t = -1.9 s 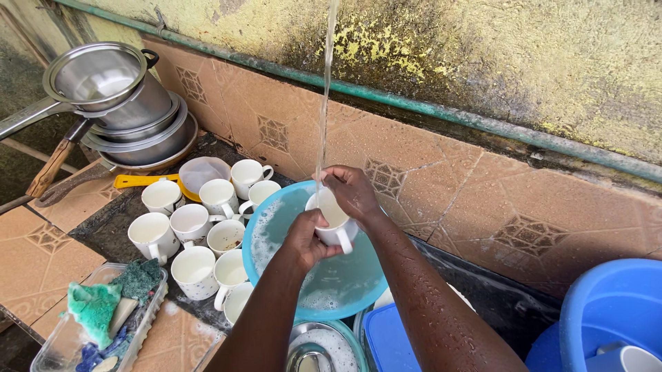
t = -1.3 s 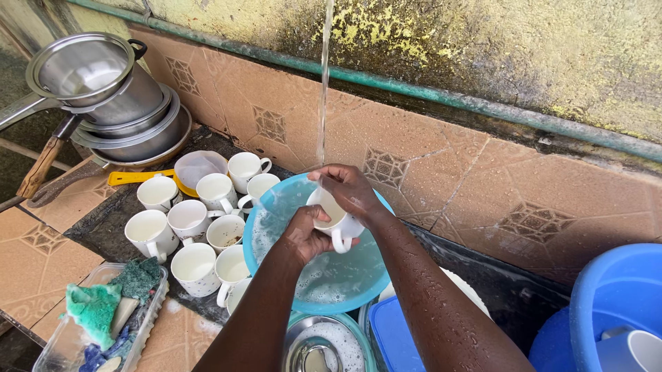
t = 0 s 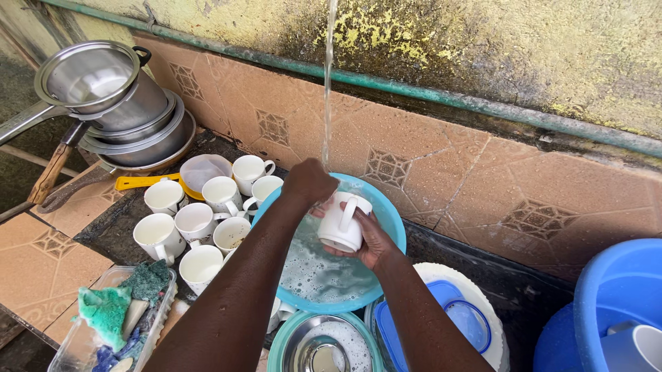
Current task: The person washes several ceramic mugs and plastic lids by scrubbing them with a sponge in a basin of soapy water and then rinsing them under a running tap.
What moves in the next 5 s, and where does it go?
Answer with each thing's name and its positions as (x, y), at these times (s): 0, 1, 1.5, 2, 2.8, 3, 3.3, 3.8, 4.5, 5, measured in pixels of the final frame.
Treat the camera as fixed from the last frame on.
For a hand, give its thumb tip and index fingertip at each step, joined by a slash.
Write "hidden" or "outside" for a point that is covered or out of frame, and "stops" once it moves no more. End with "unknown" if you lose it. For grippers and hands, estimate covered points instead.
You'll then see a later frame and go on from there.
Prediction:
white mug with blue flower print: (344, 222) (346, 215) (334, 221) (333, 219) (331, 222) (336, 216) (340, 215) (334, 222) (334, 224) (341, 218)
left hand: (341, 181)/(331, 193) (349, 183)/(351, 186) (345, 168)/(345, 175) (338, 169)/(338, 173) (331, 178)/(335, 181) (344, 194)/(339, 196) (347, 197)/(337, 203) (336, 175)/(338, 178) (333, 181)/(336, 184) (343, 173)/(342, 181)
right hand: (346, 209)/(350, 204) (367, 196)/(335, 193) (355, 195)/(324, 201) (319, 232)/(342, 196) (319, 246)/(347, 194) (318, 239)/(350, 189) (306, 239)/(349, 187) (318, 238)/(349, 202) (320, 229)/(347, 197) (354, 197)/(319, 205)

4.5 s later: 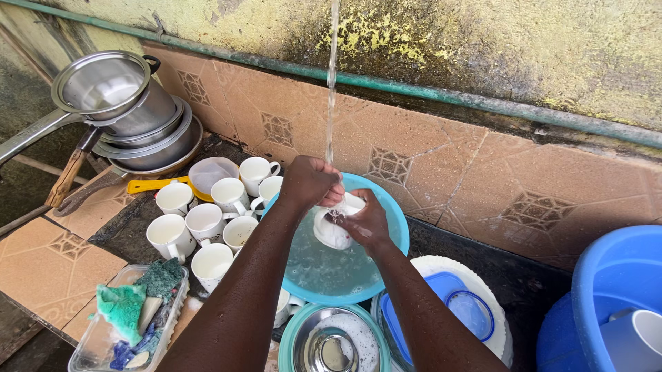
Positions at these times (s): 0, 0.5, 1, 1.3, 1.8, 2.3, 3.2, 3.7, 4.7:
white mug with blue flower print: (339, 219) (346, 212) (360, 207) (332, 216) (344, 199) (343, 214) (352, 236) (330, 200) (368, 279)
left hand: (337, 177)/(341, 180) (347, 168)/(347, 176) (343, 175)/(340, 182) (351, 165)/(352, 170) (338, 195)/(325, 192) (328, 221)/(327, 198) (336, 237)/(336, 208) (319, 188)/(320, 184) (360, 236)/(352, 242)
right hand: (326, 224)/(351, 192) (358, 193)/(325, 201) (375, 197)/(334, 201) (356, 193)/(336, 198) (321, 212)/(353, 177) (329, 234)/(360, 176) (340, 258)/(358, 203) (344, 257)/(372, 213) (338, 278)/(377, 225)

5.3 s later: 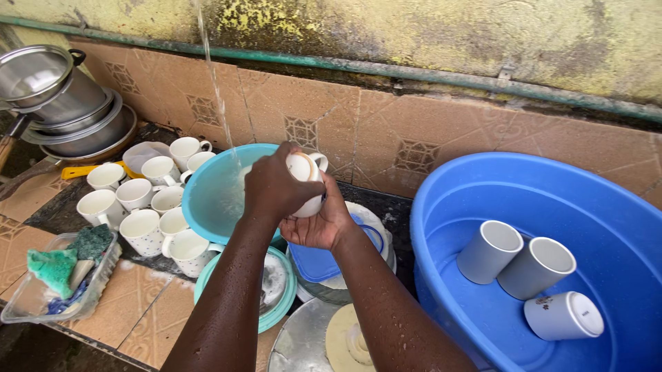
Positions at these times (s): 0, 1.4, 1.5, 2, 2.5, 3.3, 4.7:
white mug with blue flower print: (304, 184) (463, 303) (462, 301) (475, 282) (482, 272) stops
green sponge: (53, 269) (53, 269) (53, 269) (53, 269) (53, 269) (53, 269) (110, 249)
cream soap bar: (81, 273) (81, 273) (81, 273) (81, 273) (81, 273) hidden (82, 241)
left hand: (320, 190)/(294, 151) (482, 286)/(453, 285) (485, 294)/(454, 284) (504, 278)/(465, 259) (287, 173)/(271, 162) (79, 281)/(60, 266) (102, 243)/(86, 233)
right hand: (319, 165)/(280, 187) (498, 269)/(488, 279) (503, 267)/(489, 276) (502, 237)/(492, 241) (306, 181)/(288, 176) (90, 269)/(97, 266) (130, 245)/(128, 236)

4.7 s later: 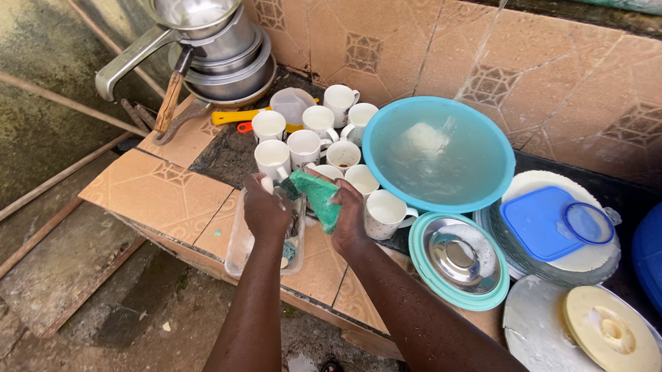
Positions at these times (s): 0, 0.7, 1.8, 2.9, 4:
green sponge: (319, 197) (430, 139) (422, 179) (416, 168) (438, 174)
cream soap bar: (267, 186) (436, 105) (416, 135) (468, 181) (498, 211)
left hand: (281, 190)/(265, 178) (430, 123)/(418, 112) (422, 144)/(408, 136) (470, 185)/(461, 170) (502, 214)/(498, 192)
right hand: (333, 196)/(325, 186) (444, 129)/(425, 119) (437, 161)/(412, 152) (454, 159)/(417, 148) (486, 169)/(450, 150)

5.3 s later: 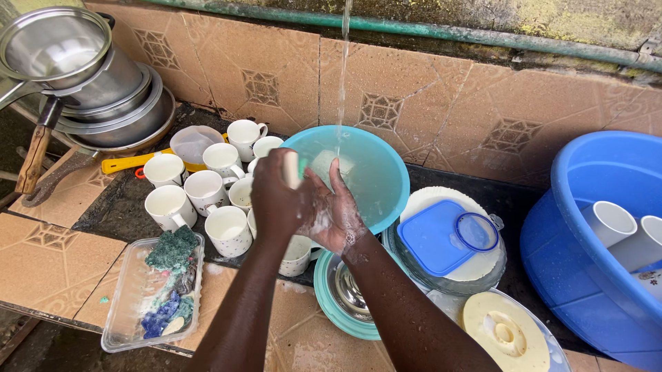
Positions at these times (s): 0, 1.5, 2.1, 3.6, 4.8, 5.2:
green sponge: (303, 167) (225, 210) (333, 217) (293, 182) (169, 251) (9, 276)
cream soap bar: (292, 169) (161, 287) stops
white dotted mug: (330, 164) (330, 164) (330, 168) (322, 186) (231, 233) (122, 283)
left hand: (307, 183)/(289, 158) (233, 199)/(226, 193) (344, 194)/(340, 191) (301, 154)/(277, 153) (139, 241)/(156, 225) (15, 307)/outside
right hand: (340, 163)/(299, 170) (255, 194)/(224, 199) (344, 195)/(340, 168) (326, 190)/(326, 192) (256, 175)/(241, 200) (149, 206)/(148, 236)

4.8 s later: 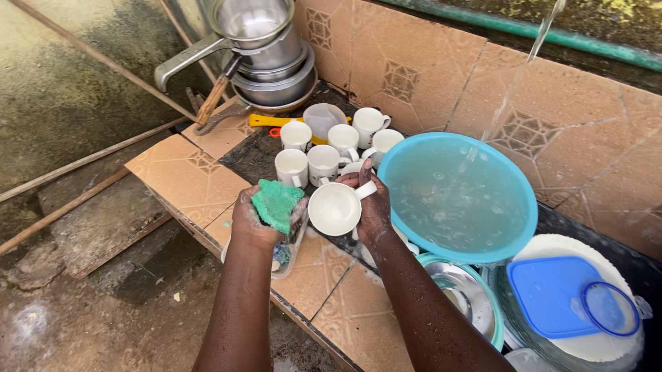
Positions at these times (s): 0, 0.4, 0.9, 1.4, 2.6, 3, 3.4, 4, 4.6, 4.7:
green sponge: (276, 204) (184, 182) (151, 269) (63, 269) (88, 297) (70, 286) (79, 309) (29, 323) outside outside
white dotted mug: (336, 208) (242, 217) (99, 280) (38, 294) (102, 288) (99, 291) outside outside outside outside
left hand: (260, 187)/(273, 179) (182, 206)/(167, 185) (146, 257)/(152, 240) (90, 290)/(89, 269) (57, 313)/(62, 291) (60, 316)/(59, 296) (84, 320)/(91, 313) (47, 332)/(32, 325) outside outside
right hand: (369, 163)/(347, 181) (275, 162)/(265, 186) (129, 208)/(140, 237) (38, 214)/(65, 243) (135, 216)/(137, 241) (138, 218)/(129, 244) (18, 261)/(52, 290) outside/(1, 291) outside outside

